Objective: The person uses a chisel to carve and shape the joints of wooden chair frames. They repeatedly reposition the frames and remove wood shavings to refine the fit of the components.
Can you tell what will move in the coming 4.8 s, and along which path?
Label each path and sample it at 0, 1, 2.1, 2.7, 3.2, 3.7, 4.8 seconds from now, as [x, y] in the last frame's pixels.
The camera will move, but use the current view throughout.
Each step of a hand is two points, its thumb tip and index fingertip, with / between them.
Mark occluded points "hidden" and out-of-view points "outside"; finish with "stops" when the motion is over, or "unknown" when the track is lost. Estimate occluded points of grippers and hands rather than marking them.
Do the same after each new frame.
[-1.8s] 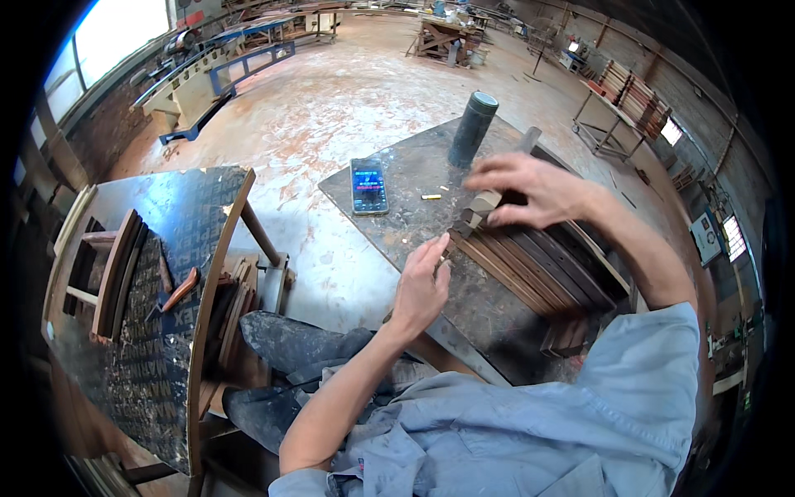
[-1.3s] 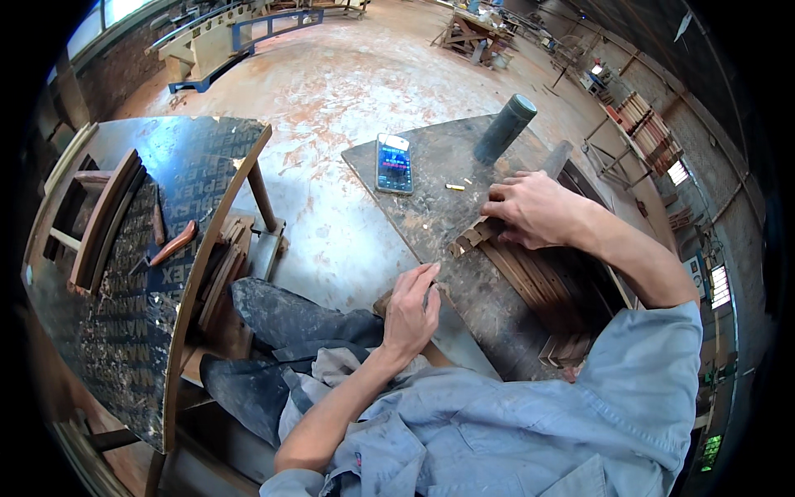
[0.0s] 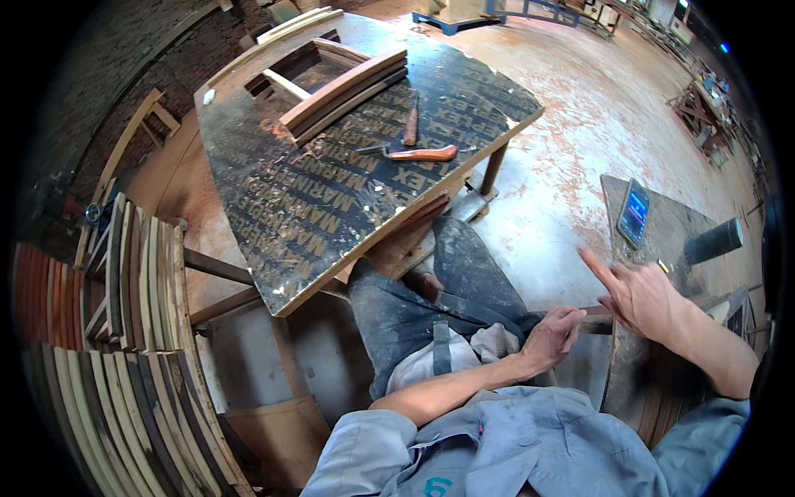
reddish wooden chair frame: [335, 77] [341, 74] [309, 50] [303, 136] [305, 132] [303, 131] [285, 171]
left hand: [574, 331]/[582, 314] [350, 106]/[338, 83] [185, 34]/[171, 35] [195, 122]/[204, 90] [198, 44]/[214, 68] [225, 15]/[219, 79] [240, 26]/[219, 82]
right hand: [612, 304]/[593, 253] [447, 120]/[443, 115] [448, 114]/[447, 109] stops

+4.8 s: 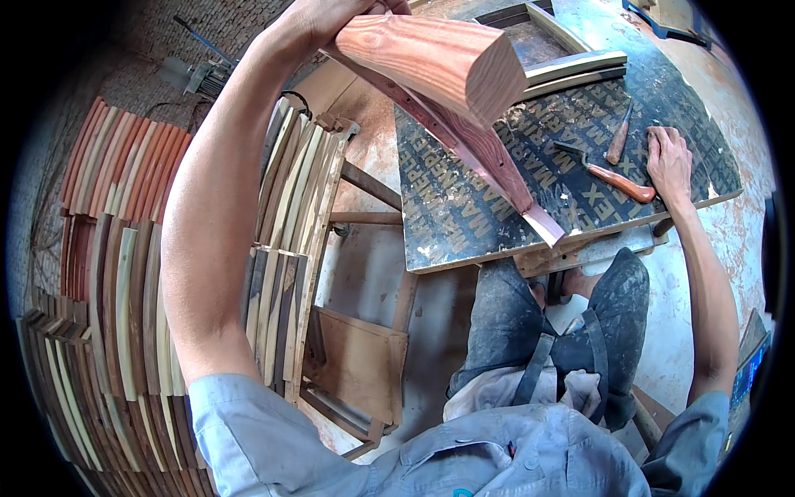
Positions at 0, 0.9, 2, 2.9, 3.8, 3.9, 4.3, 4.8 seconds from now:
reddish wooden chair frame: [466, 137] [483, 124] [465, 144] [477, 110] [478, 109] [476, 105] [476, 92] [484, 95]
wood-handled chisel: [620, 135] [620, 135] [656, 148] [571, 260] [563, 245] stops
left hand: outside/[396, 24] outside/[410, 7] outside/[396, 9] outside/[420, 2] outside/[419, 6] outside/[422, 5] outside/[415, 2] outside
right hand: [654, 137]/[653, 128] [656, 139]/[654, 131] [647, 139]/[642, 149] [586, 285]/[577, 262] [581, 278]/[564, 236] [585, 278]/[567, 237] [589, 286]/[568, 241] [572, 276]/[559, 242]

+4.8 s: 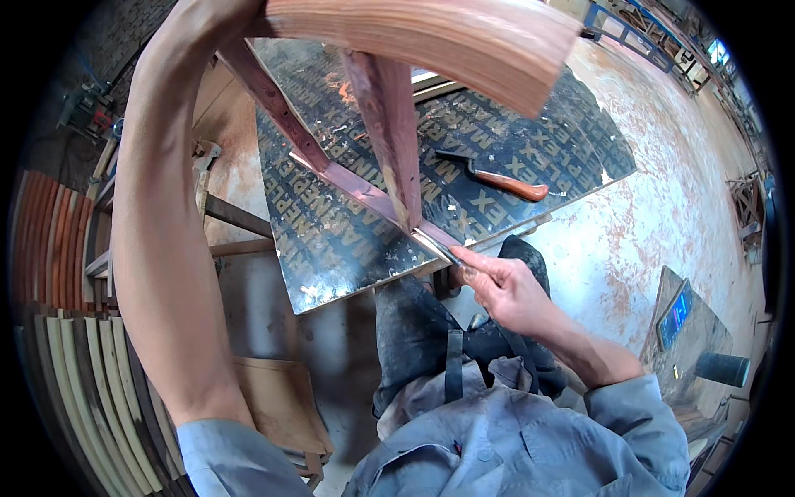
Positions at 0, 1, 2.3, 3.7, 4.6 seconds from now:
reddish wooden chair frame: [385, 118] [373, 136] [360, 133] [371, 132] [359, 129]
wood-handled chisel: [453, 258] [459, 247] [445, 247] [449, 252] [457, 241]
right hand: [474, 286]/[455, 255] [489, 276]/[465, 244] [480, 275]/[454, 245] [478, 278]/[460, 250] [481, 276]/[469, 240]

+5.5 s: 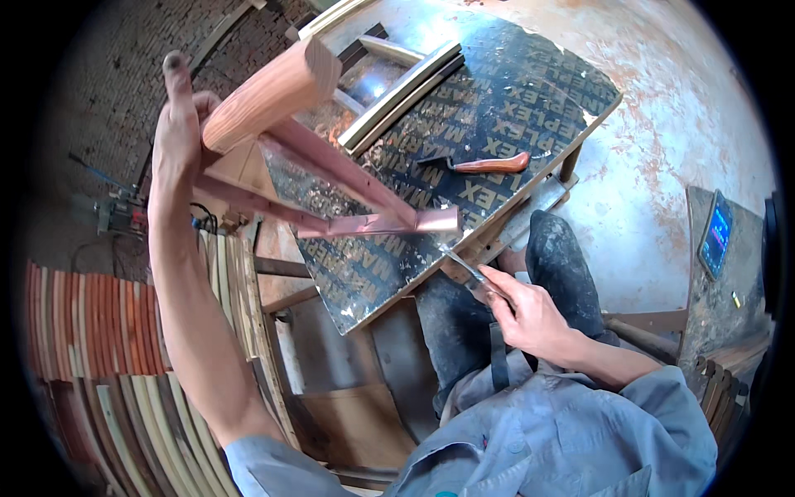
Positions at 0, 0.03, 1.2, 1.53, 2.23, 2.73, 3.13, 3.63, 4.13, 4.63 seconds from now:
reddish wooden chair frame: [323, 162] [323, 150] [339, 199] [343, 203] [348, 181] [353, 182] [353, 184] [341, 197] [345, 178] [337, 179]
wood-handled chisel: [475, 272] [476, 270] [462, 240] [450, 227] [487, 249] [488, 224] [481, 223] [464, 212] [468, 194] [434, 187]
left hand: [169, 58]/[214, 119] [170, 60]/[214, 118] [279, 222]/[204, 169] [299, 228]/[218, 167] [302, 193]/[238, 155] [308, 201]/[243, 153] [298, 207]/[231, 163] [316, 220]/[254, 180] [308, 199]/[247, 172] [278, 192]/[221, 159]
right hand: [489, 302]/[480, 275] [493, 299]/[484, 273] [488, 254]/[467, 242] [460, 233]/[451, 252] [467, 238]/[475, 248] [457, 231]/[467, 245] [449, 217]/[461, 231] [448, 223]/[466, 226] [433, 202]/[443, 210] [411, 202]/[413, 200]

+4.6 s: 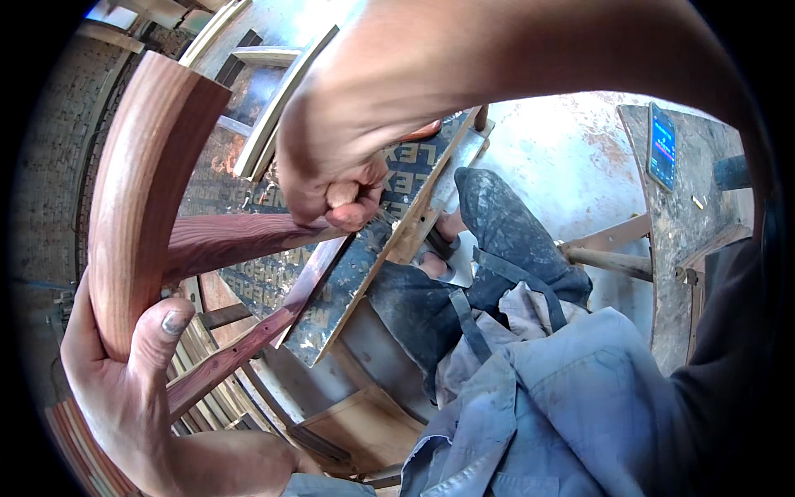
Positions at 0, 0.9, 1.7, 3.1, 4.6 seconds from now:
reddish wooden chair frame: [230, 240] [222, 223] [215, 236] [206, 220] [207, 268]
wood-handled chisel: [342, 195] [381, 250] [379, 248] [380, 241] [383, 249]
left hand: [172, 294]/[117, 264] [141, 247]/[116, 246] [103, 246]/[98, 285] [102, 212]/[101, 258] [79, 260]/[85, 293]
right hand: [323, 219]/[324, 217] [415, 280]/[385, 241] [412, 279]/[383, 241] [401, 253]/[378, 235] [420, 271]/[385, 239]

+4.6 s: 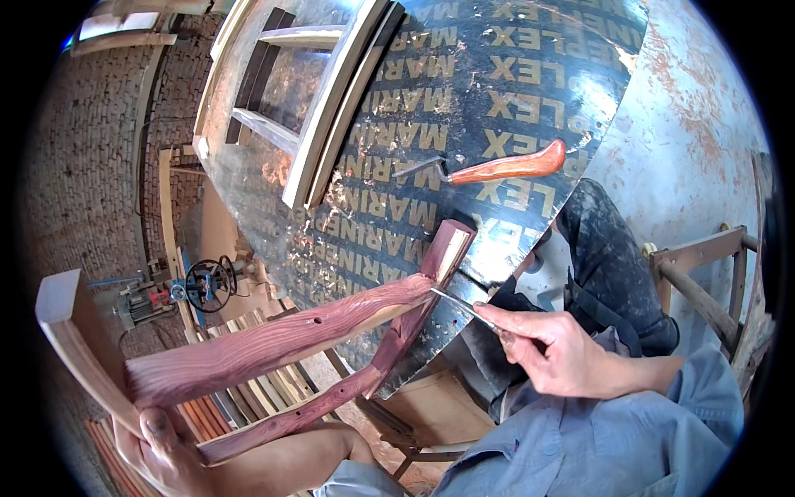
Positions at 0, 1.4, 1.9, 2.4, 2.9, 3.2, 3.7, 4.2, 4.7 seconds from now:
reddish wooden chair frame: [267, 342] [259, 348] [251, 345] [254, 341] [245, 342] [248, 343] [229, 321] [258, 379] [267, 380]
wood-handled chisel: [475, 313] [477, 284] [475, 288] [480, 287] [465, 287] [471, 285] [472, 292] [454, 309] [453, 304]
left hand: [129, 390]/[144, 390] [157, 414]/[161, 395] [183, 391]/[179, 376] [178, 393]/[173, 373] [167, 405]/[157, 379] [162, 394]/[152, 368] [182, 365]/[132, 341] [224, 396]/[167, 373] [226, 395]/[179, 374]
right hand: [513, 343]/[479, 304] [528, 347]/[494, 297] [529, 343]/[492, 305] [530, 341]/[491, 303] [519, 331]/[480, 296] [523, 329]/[483, 296] [522, 335]/[483, 302] [504, 341]/[464, 314] [501, 343]/[463, 311]

